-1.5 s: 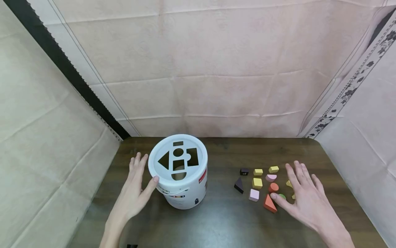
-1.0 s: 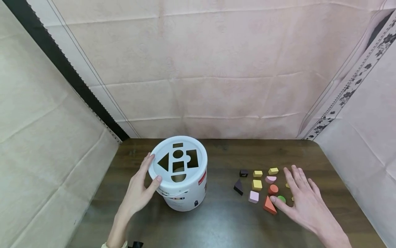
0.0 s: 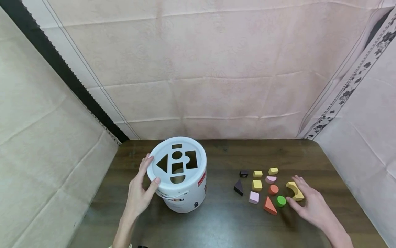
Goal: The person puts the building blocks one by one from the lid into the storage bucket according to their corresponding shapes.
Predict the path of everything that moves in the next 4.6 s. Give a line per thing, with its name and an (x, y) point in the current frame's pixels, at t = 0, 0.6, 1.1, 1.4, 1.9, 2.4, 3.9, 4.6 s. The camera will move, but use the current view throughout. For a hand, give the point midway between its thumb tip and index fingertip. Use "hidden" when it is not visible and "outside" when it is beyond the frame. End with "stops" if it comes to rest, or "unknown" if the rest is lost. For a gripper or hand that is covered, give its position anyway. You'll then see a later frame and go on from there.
yellow arch block: (296, 190) (296, 190) (296, 190) (296, 190) (296, 191) (297, 190) (272, 172) (244, 165)
right hand: (287, 188) (296, 190) (296, 190) (295, 191) (294, 191) (295, 190) (270, 172) (243, 166)

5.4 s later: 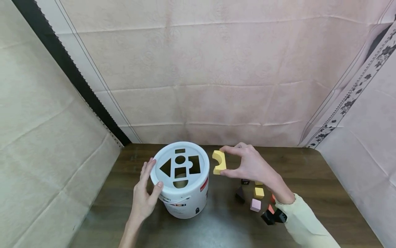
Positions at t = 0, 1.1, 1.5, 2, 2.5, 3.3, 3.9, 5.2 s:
yellow arch block: (221, 162) (196, 161) (195, 162) hidden hidden hidden hidden hidden
right hand: (219, 163) (195, 162) (194, 163) (209, 156) (244, 165) (280, 187) (285, 201) (280, 209)

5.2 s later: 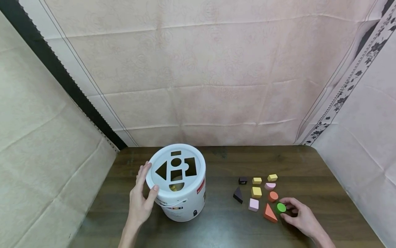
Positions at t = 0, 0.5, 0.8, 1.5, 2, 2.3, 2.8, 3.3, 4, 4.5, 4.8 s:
green cylinder block: (281, 208) (283, 206) (282, 202) (274, 192) (260, 182) (249, 177) (230, 166) (210, 161) (183, 158) (175, 159) (174, 160)
right hand: (279, 208) (282, 206) (281, 202) (273, 192) (260, 183) (248, 178) (229, 168) (209, 162) (182, 159) (174, 160) (173, 161)

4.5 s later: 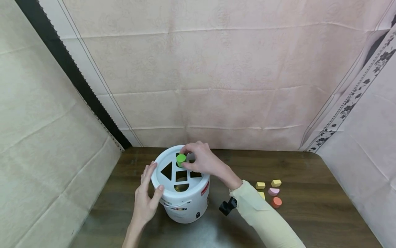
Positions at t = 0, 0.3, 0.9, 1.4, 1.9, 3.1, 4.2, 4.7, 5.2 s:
right hand: (179, 160) (178, 162) (193, 155) (229, 159) (262, 171) (279, 214) (273, 218) (273, 219) (273, 211)

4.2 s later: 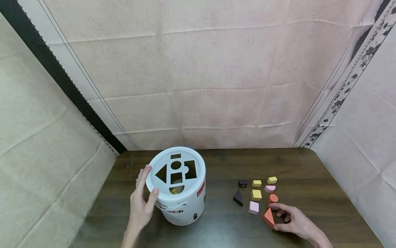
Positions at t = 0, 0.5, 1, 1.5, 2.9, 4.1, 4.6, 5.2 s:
orange triangle block: (269, 218) (269, 218) (268, 210) (255, 189) (185, 164) (160, 170) hidden hidden
right hand: (270, 216) (270, 216) (270, 208) (258, 189) (188, 165) (163, 171) (181, 162) (246, 162)

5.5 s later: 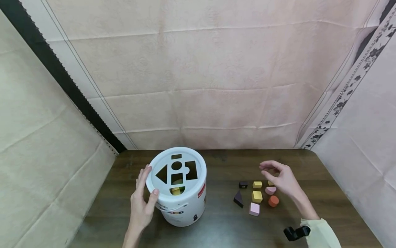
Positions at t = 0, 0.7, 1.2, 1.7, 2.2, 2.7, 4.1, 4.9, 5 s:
small yellow rectangular block: (272, 183) (272, 183) (272, 183) (272, 183) (273, 181) (273, 179) (235, 158) (200, 151) (196, 150)
right hand: (260, 169) (275, 176) (277, 178) (275, 179) (273, 181) (274, 179) (236, 157) (201, 150) (197, 150)

